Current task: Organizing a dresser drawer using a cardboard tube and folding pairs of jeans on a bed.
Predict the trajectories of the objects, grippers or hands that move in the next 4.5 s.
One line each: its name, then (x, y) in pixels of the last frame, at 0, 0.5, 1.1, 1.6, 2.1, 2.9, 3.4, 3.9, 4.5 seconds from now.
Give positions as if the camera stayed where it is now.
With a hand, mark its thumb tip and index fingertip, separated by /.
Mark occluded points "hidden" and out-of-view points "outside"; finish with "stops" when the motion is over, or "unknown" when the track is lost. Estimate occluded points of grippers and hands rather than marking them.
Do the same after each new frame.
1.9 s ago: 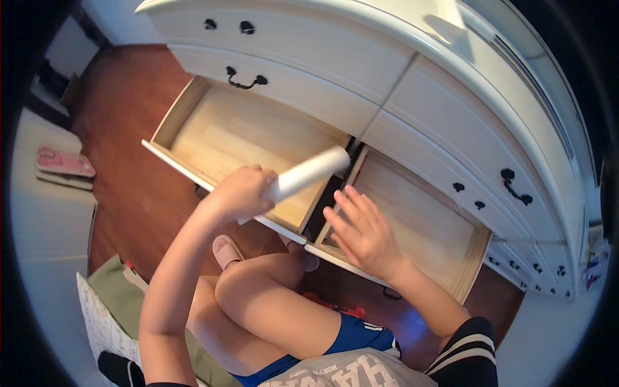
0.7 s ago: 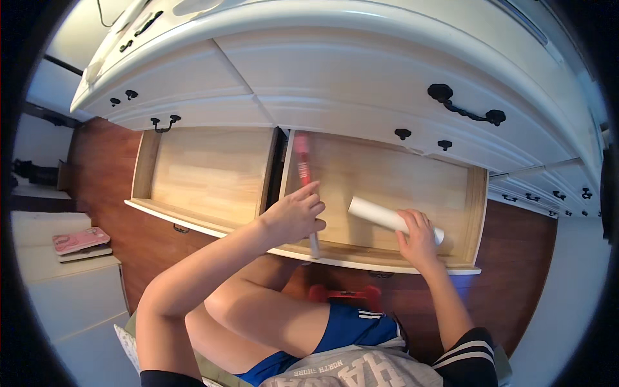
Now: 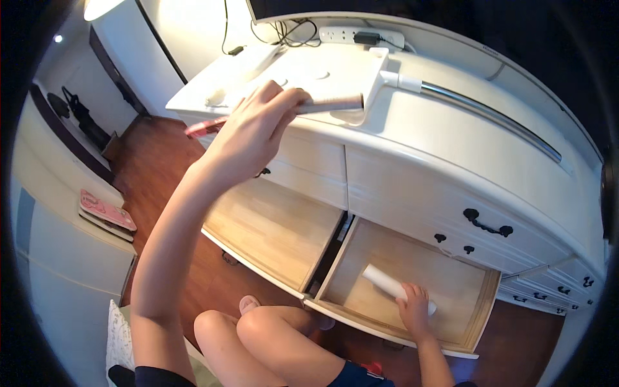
white paper roll: (399, 289) (396, 288) (377, 287) (374, 280) (378, 273) (385, 261) (386, 259) (387, 255) (388, 253)
long red ROSE incense box: (273, 112) (433, 116) (473, 133) (478, 138) stops
left hand: (290, 115)/(302, 100) (458, 140)/(472, 131) (496, 161)/(503, 151) (358, 289)/(364, 281) (362, 292)/(369, 271) (359, 288)/(363, 265) (359, 277)/(364, 253) (361, 275)/(365, 252) (363, 273)/(368, 250)
right hand: (399, 301)/(404, 285) (394, 299)/(399, 283) (372, 294)/(373, 278) (365, 288)/(378, 266) (376, 271)/(389, 252) (374, 259)/(386, 240) (369, 284)/(373, 260) (371, 273)/(377, 247) (379, 260)/(377, 243)

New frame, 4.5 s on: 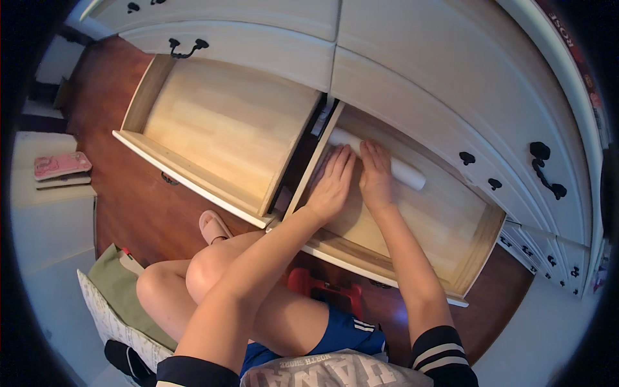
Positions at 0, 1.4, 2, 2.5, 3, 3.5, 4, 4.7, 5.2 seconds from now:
white paper roll: (378, 159) (385, 146) (385, 146) (385, 142) (386, 139) (380, 150) (378, 156) (371, 171) (365, 183)
left hand: (343, 183)/(352, 153) (352, 169)/(355, 143) (344, 175)/(349, 146) (338, 179)/(345, 144) (340, 181)/(342, 143) (362, 157)/(372, 129) (352, 167)/(362, 140) (344, 183)/(356, 153) (356, 202)/(365, 171)
right hand: (364, 167)/(363, 144) (360, 157)/(378, 128) (358, 171)/(364, 142) (361, 164)/(368, 133) (363, 158)/(369, 131) (354, 177)/(357, 147) (376, 182)/(392, 154) (380, 190)/(394, 165) (364, 215)/(378, 191)

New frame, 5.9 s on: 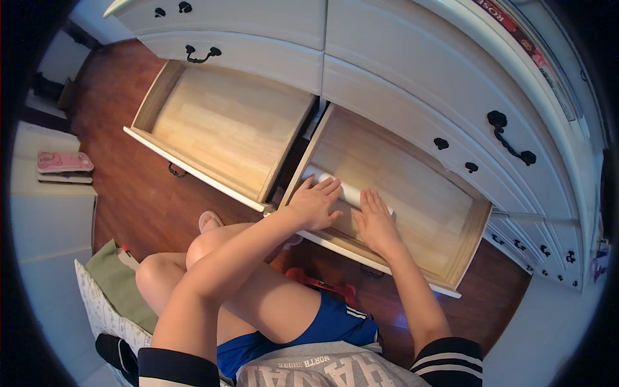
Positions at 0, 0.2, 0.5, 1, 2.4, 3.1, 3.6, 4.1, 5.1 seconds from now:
white paper roll: (349, 193) (349, 195) (346, 199) (342, 205) (335, 219) (404, 199) (402, 199) (411, 201) (420, 206)
left hand: (339, 215)/(337, 186) (346, 210)/(346, 179) (347, 217)/(341, 184) (342, 227)/(332, 199) (331, 230)/(332, 216) (332, 228)/(337, 214) (334, 231)/(337, 216) (333, 232)/(332, 220) (330, 230)/(328, 220)
right hand: (357, 215)/(366, 193) (358, 218)/(364, 198) (356, 222)/(359, 204) (361, 222)/(365, 207) (344, 228)/(347, 214) (395, 207)/(402, 214) (387, 205)/(399, 183) (395, 215)/(409, 192) (424, 211)/(412, 200)

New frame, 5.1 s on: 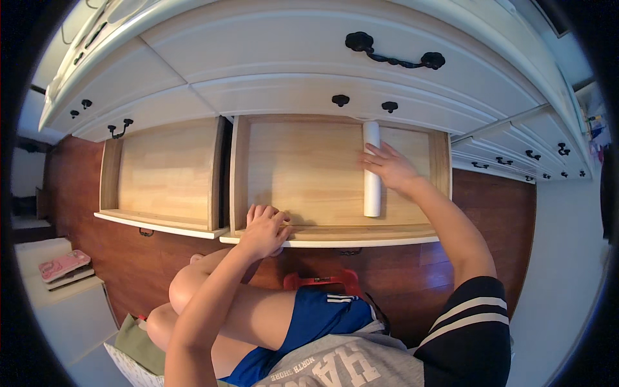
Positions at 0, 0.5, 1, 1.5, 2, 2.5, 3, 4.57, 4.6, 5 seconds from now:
white paper roll: (372, 168) (383, 168) (386, 168) (397, 168) (409, 169) (409, 169) (415, 169) (427, 173) (429, 174) (395, 163)
left hand: (289, 229)/(285, 220) (289, 228)/(285, 220) (289, 228)/(284, 219) (287, 228)/(283, 220) (289, 229)/(284, 220) (288, 229)/(282, 221) (288, 229)/(284, 221) (293, 241)/(293, 226) (296, 245)/(296, 229) (289, 251)/(293, 232)
right hand: (379, 171)/(362, 165) (387, 173)/(384, 162) (383, 169)/(376, 159) (401, 176)/(393, 163) (404, 173)/(413, 161) (404, 174)/(399, 159) (413, 181)/(411, 157) (421, 169)/(432, 152) (423, 168)/(435, 152) (388, 171)/(378, 151)

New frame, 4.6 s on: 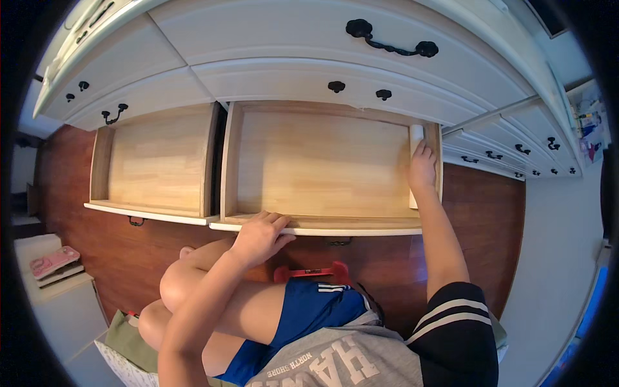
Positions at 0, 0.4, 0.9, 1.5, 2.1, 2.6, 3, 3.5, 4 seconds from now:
white paper roll: (417, 166) (384, 154) (383, 133) (383, 141) (384, 140) (383, 132) (384, 130) (383, 137) (382, 145)
left hand: (286, 234)/(286, 218) (279, 240)/(283, 221) (273, 241)/(281, 223) (300, 209)/(300, 188) (350, 172)/(339, 141) (354, 162)/(339, 130) (356, 158)/(340, 127) (357, 161)/(362, 132) (348, 154)/(351, 128)
right hand: (411, 160)/(422, 145) (377, 162)/(367, 143) (380, 141)/(377, 120) (380, 160)/(379, 139) (379, 159)/(381, 138) (381, 152)/(393, 131) (380, 150)/(391, 129) (390, 158)/(395, 142) (388, 171)/(392, 148)

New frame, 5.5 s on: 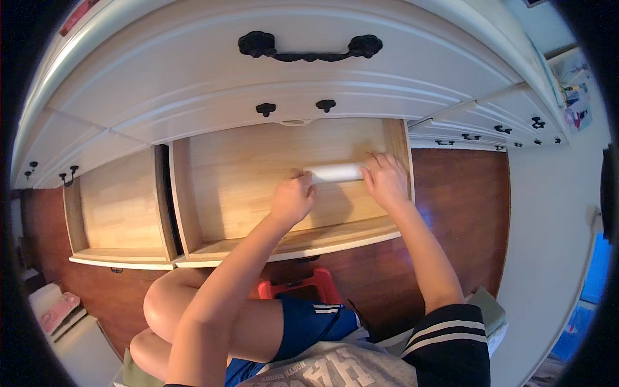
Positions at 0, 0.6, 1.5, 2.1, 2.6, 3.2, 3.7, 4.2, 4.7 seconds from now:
white paper roll: (343, 173) (353, 185) (350, 204) (350, 218) (353, 215) (347, 179) (340, 180) stops
left hand: (312, 188)/(311, 176) (329, 208)/(330, 186) (322, 213)/(322, 200) (325, 219)/(321, 217) (305, 198)/(309, 189) (282, 209)/(284, 204) (316, 223)/(323, 212) (338, 230)/(348, 221) (338, 236)/(355, 223)
right hand: (362, 172)/(365, 157) (356, 208)/(353, 185) (365, 213)/(363, 195) (369, 216)/(376, 219) (363, 223)/(356, 205) (347, 182)/(343, 180) (342, 187)/(336, 182) (352, 186)/(329, 168) (327, 198)/(318, 184)

